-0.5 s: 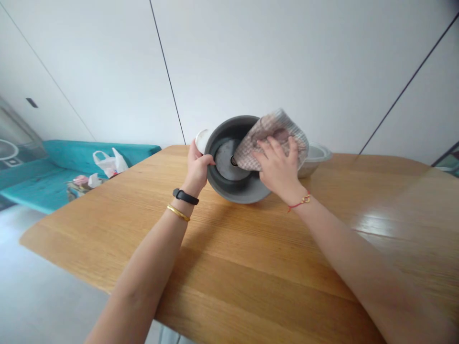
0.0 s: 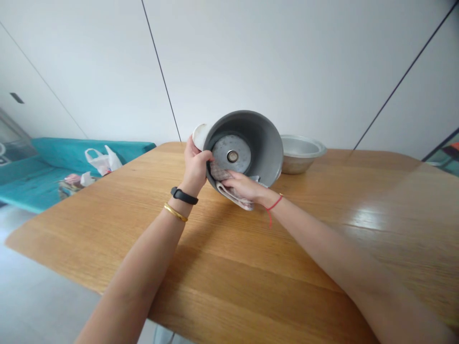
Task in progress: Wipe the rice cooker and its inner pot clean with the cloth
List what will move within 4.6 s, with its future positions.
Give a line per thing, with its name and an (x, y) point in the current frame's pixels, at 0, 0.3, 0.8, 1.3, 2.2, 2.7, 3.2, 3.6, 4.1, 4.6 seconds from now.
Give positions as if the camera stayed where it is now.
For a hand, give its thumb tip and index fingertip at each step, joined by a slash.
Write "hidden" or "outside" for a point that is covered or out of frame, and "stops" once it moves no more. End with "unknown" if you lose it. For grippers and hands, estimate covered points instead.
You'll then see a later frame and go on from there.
white rice cooker body: (242, 153) (247, 157) (245, 157) (246, 153) (224, 150) (218, 160) (221, 161) (223, 155) (218, 167) (220, 167)
checked patterned cloth: (231, 188) (239, 167) (252, 131) (251, 162) (253, 139) (260, 162) (256, 152) (224, 175) (254, 161) (262, 166)
left hand: (217, 149)/(208, 127) (223, 145)/(214, 130) (223, 155)/(210, 135) (221, 155)/(211, 133) (200, 152)/(188, 139) (193, 147)/(185, 148) unknown

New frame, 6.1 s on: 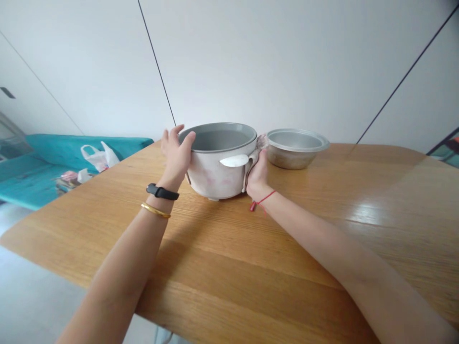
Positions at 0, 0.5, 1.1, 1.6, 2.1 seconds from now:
white rice cooker body: hidden (223, 162) (225, 161) (219, 149) (224, 147)
checked patterned cloth: hidden (261, 163) (273, 136) (236, 162) (212, 154)

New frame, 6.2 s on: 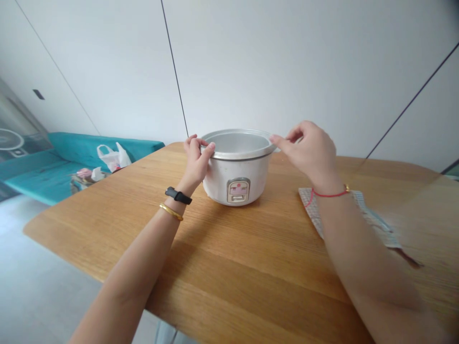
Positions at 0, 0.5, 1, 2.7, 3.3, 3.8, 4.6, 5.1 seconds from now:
white rice cooker body: (236, 176) (249, 163) (311, 149) (318, 149) stops
metal inner pot: (237, 145) (253, 137) (320, 128) (327, 127) stops
left hand: (211, 143)/(205, 146) (187, 141)/(176, 135) (177, 169)/(181, 170) unknown
right hand: (262, 143)/(274, 143) (252, 162)/(261, 151) (317, 145)/(325, 136) (257, 182)/(259, 177) stops

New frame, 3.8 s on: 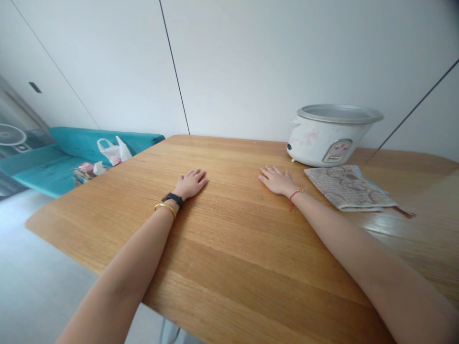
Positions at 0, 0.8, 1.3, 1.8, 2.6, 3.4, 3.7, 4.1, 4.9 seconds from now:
left hand: (209, 180)/(206, 175) (207, 179)/(206, 173) (207, 179)/(205, 173) (206, 179)/(205, 174) (206, 179)/(196, 160) (207, 179)/(205, 173) (207, 179)/(205, 173) (206, 179)/(205, 174) (206, 179)/(193, 159)

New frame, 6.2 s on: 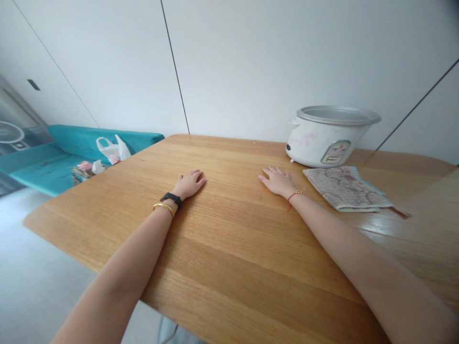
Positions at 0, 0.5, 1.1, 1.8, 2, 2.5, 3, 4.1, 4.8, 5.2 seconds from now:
left hand: (206, 179)/(205, 174) (205, 179)/(203, 174) (205, 178)/(192, 158) (205, 179)/(200, 169) (205, 179)/(195, 160) (205, 179)/(199, 167) (205, 179)/(199, 166) (205, 179)/(202, 171) (205, 179)/(202, 172) (205, 179)/(204, 175)

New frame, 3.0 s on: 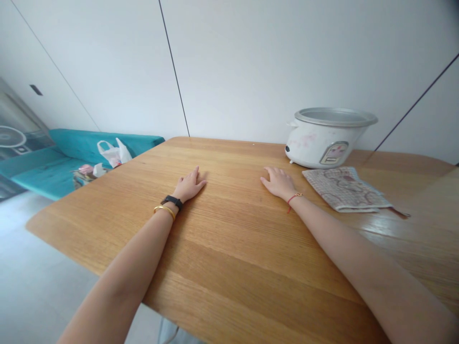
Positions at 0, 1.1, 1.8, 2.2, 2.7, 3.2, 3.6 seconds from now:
left hand: (204, 181)/(199, 168) (204, 181)/(201, 173) (205, 181)/(202, 174) (205, 181)/(203, 177) (205, 181)/(203, 175) (205, 181)/(201, 172) (205, 181)/(203, 177)
right hand: (262, 178)/(264, 169) (262, 177)/(263, 172) (262, 178)/(263, 172) (262, 178)/(267, 163) (262, 178)/(264, 168) (263, 176)/(265, 167) (307, 131)/(326, 119)

